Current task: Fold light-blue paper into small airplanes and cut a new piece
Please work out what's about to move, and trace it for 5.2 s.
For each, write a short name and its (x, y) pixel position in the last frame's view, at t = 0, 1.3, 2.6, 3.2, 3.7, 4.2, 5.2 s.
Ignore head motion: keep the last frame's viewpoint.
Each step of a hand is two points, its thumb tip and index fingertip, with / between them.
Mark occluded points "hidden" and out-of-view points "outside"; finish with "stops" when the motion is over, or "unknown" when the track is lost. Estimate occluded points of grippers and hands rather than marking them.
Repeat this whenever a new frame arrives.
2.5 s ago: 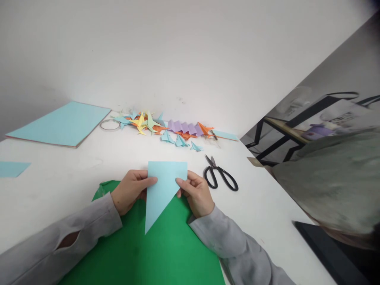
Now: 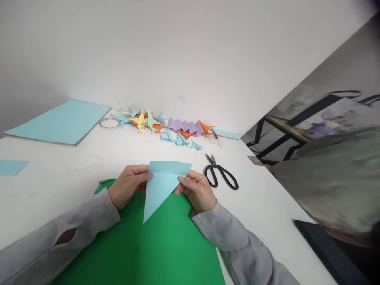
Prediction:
folded light-blue paper: (163, 183) (163, 190) (162, 193) (162, 201) (161, 201) (161, 205) (155, 216)
left hand: (157, 177)/(155, 180) (159, 181)/(160, 173) (161, 186)/(160, 177) (163, 192)/(164, 186) (162, 188)/(156, 200) (163, 190)/(150, 200) (162, 197)/(161, 204)
right hand: (178, 178)/(176, 178) (180, 183)/(179, 180) (170, 184)/(172, 177) (168, 189)/(172, 185) (167, 191)/(170, 187) (168, 185)/(168, 190) (163, 194)/(166, 199)

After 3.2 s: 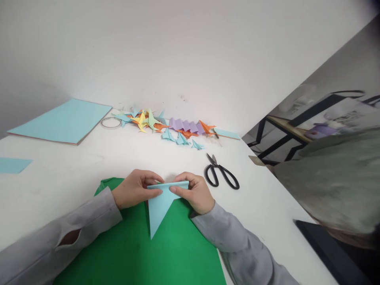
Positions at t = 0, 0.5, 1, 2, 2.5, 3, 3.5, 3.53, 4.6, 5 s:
folded light-blue paper: (163, 199) (162, 200) (162, 203) (156, 214) (157, 209) (159, 202) (161, 199) (162, 199) (158, 197) (157, 195)
left hand: (164, 191)/(165, 185) (163, 187)/(157, 198) (164, 189)/(151, 198) (163, 196)/(162, 203) (164, 191)/(165, 197) (163, 185)/(160, 187) (163, 183)/(158, 187) (162, 183)/(158, 186) (163, 180)/(161, 185) (162, 179)/(158, 183)
right hand: (169, 188)/(173, 184) (168, 190)/(171, 186) (169, 184)/(169, 189) (164, 193)/(167, 198) (165, 191)/(166, 193) (168, 186)/(171, 191) (170, 184)/(173, 189) (170, 184)/(174, 189) (172, 182)/(182, 189) (175, 179)/(187, 188)

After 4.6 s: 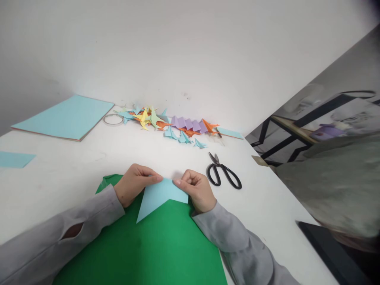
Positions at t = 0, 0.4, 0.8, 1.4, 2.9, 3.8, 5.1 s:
folded light-blue paper: (160, 194) (159, 192) (158, 193) (172, 185) (165, 164) (164, 170) (167, 167)
left hand: (165, 178)/(163, 182) (164, 176)/(161, 180) (163, 177)/(160, 181) (166, 183)/(167, 180) (163, 174)/(161, 175) (171, 190)/(168, 191) (161, 170)/(157, 178)
right hand: (174, 180)/(184, 187) (177, 177)/(190, 186) (176, 178)/(180, 185) (177, 177)/(178, 190) (176, 177)/(174, 189) (167, 188)/(170, 196) (164, 191)/(166, 194)

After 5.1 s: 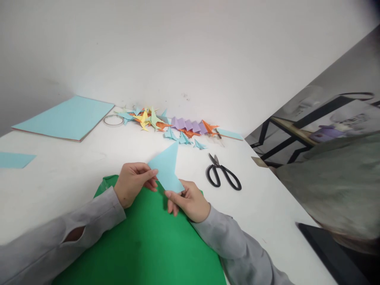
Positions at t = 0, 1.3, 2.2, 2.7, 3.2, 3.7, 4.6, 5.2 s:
folded light-blue paper: (167, 168) (165, 160) (161, 176) (159, 170) (163, 171) (163, 176) (170, 172) (170, 174)
left hand: (161, 171)/(157, 179) (159, 169)/(157, 177) (168, 194)/(163, 198) (164, 188)/(157, 192) (165, 189)/(157, 193) (168, 194)/(164, 198) (165, 189)/(159, 191) (168, 193)/(162, 194)
right hand: (163, 192)/(165, 195) (180, 172)/(181, 180) (174, 183)/(181, 190) (189, 173)/(197, 181) (175, 182)/(179, 189) (166, 193)/(172, 202) (176, 186)/(183, 200) (170, 191)/(175, 200)

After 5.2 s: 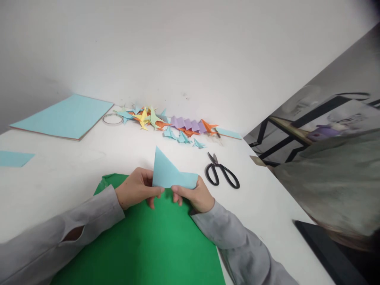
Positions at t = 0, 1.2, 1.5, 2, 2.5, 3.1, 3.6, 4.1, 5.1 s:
folded light-blue paper: (169, 173) (163, 172) (161, 171) (156, 169) (157, 170) (160, 171) (165, 171) (169, 168) (176, 174)
left hand: (168, 192)/(161, 193) (163, 192)/(157, 195) (159, 189)/(153, 190) (154, 183)/(147, 185) (155, 183)/(148, 185) (160, 188)/(154, 189) (164, 190)/(159, 193) (163, 186)/(157, 191) (162, 174)/(164, 177)
right hand: (170, 189)/(175, 198) (169, 191)/(176, 195) (173, 190)/(179, 194) (181, 185)/(184, 187) (183, 183)/(186, 186) (171, 184)/(174, 178) (173, 182)/(177, 187) (176, 179)/(180, 184) (181, 176)/(179, 161)

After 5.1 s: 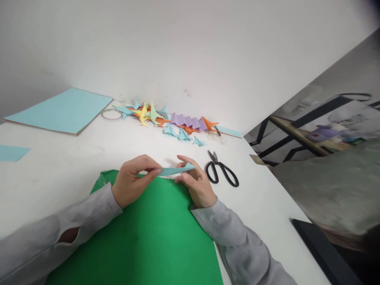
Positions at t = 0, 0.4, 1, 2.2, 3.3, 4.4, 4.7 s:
folded light-blue paper: (175, 170) (173, 180) (173, 184) (174, 198) (175, 198) (171, 197) (169, 196)
left hand: (161, 170)/(164, 173) (164, 174)/(163, 178) (159, 179)/(156, 186) (161, 188)/(157, 197) (166, 187)/(161, 197) (166, 186)/(161, 196) (165, 183)/(163, 190)
right hand: (181, 172)/(178, 158) (179, 175)/(180, 183) (180, 171)/(182, 176) (172, 175)/(174, 181) (169, 183)/(169, 182) (183, 169)/(178, 172) (176, 173)/(176, 174)

